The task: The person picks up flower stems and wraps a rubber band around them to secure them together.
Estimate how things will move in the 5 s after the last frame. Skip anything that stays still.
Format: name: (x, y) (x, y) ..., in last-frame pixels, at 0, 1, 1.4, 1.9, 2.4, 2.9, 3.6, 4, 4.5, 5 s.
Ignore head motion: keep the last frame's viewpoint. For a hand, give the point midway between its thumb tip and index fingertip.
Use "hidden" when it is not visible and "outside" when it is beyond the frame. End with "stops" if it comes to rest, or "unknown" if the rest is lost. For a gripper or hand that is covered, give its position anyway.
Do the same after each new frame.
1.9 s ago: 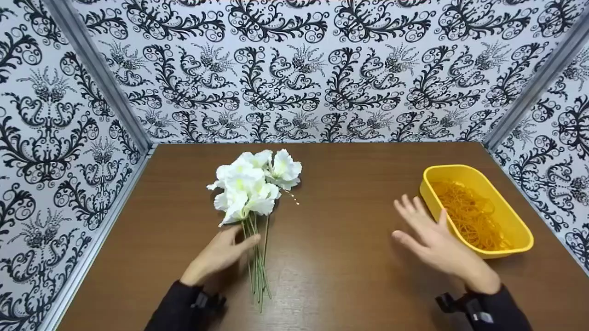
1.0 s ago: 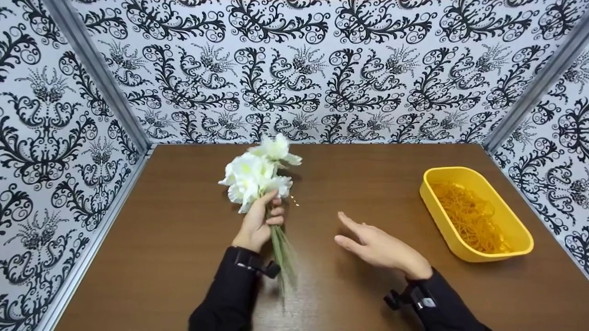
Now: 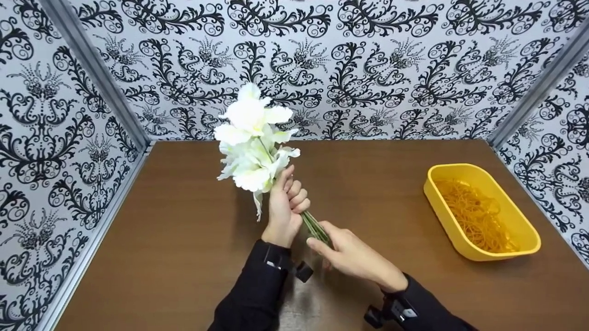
bunch of white flowers with green stems: (267, 166) (263, 162) (256, 159) (256, 160) (255, 161) (254, 161) (252, 161) (252, 160) (254, 159) (258, 160)
yellow rubber band: hidden hidden hidden hidden hidden hidden hidden (397, 225) (351, 256) (343, 238)
left hand: (288, 181) (285, 179) (277, 177) (279, 177) (278, 177) (276, 176) (276, 176) (276, 176) (277, 176) (280, 178)
right hand: (312, 244) (316, 253) (382, 217) (462, 211) (463, 230) (469, 217) (459, 194) (405, 223) (357, 242) (348, 235)

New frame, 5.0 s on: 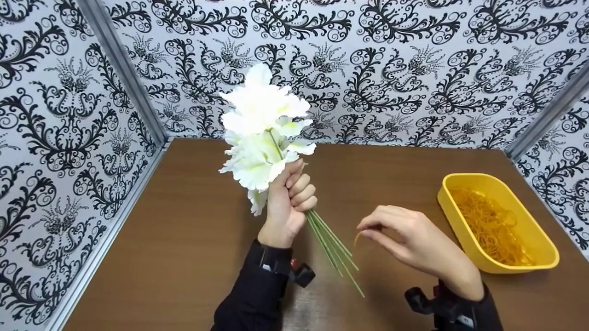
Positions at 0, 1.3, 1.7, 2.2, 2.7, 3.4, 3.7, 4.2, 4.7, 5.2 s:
bunch of white flowers with green stems: (275, 158) (298, 167) (289, 164) (265, 159) (279, 163) (292, 167) (304, 172) (272, 166) (234, 175) (256, 179)
yellow rubber band: (356, 240) (351, 205) (350, 216) (371, 270) (356, 251) (355, 244) (360, 233) (344, 236) (311, 245) (339, 250)
left hand: (296, 177) (318, 190) (310, 186) (290, 177) (302, 182) (313, 186) (323, 193) (294, 185) (262, 186) (284, 192)
right hand: (362, 236) (361, 206) (361, 216) (379, 268) (367, 247) (363, 235) (369, 216) (347, 225) (301, 271) (348, 270)

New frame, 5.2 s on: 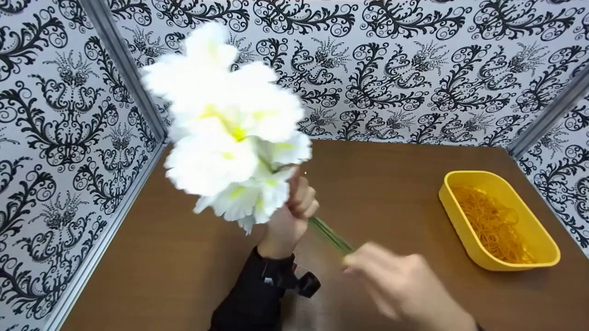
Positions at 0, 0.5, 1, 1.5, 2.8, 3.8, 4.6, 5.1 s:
bunch of white flowers with green stems: (259, 175) (295, 179) (243, 173) (249, 182) (216, 178) (242, 176) (221, 167) (236, 166)
yellow rubber band: (341, 246) (360, 246) (339, 242) (328, 240) (321, 231) (342, 241) (325, 236) (332, 247)
left hand: (287, 188) (321, 208) (275, 193) (282, 203) (252, 193) (275, 195) (255, 186) (271, 187)
right hand: (351, 267) (365, 212) (308, 266) (341, 280) (310, 280) (377, 250) (372, 265) (353, 256)

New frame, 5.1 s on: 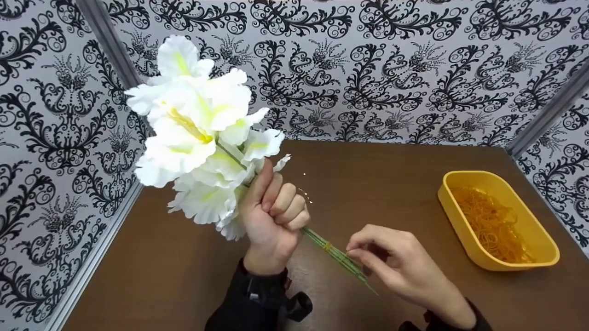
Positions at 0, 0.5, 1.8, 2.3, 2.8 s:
bunch of white flowers with green stems: (234, 168) (275, 172) (327, 152) (355, 165) (352, 195)
yellow rubber band: (330, 248) (351, 261) hidden hidden hidden
left hand: (268, 188) (305, 196) (357, 196) (355, 217) (353, 235)

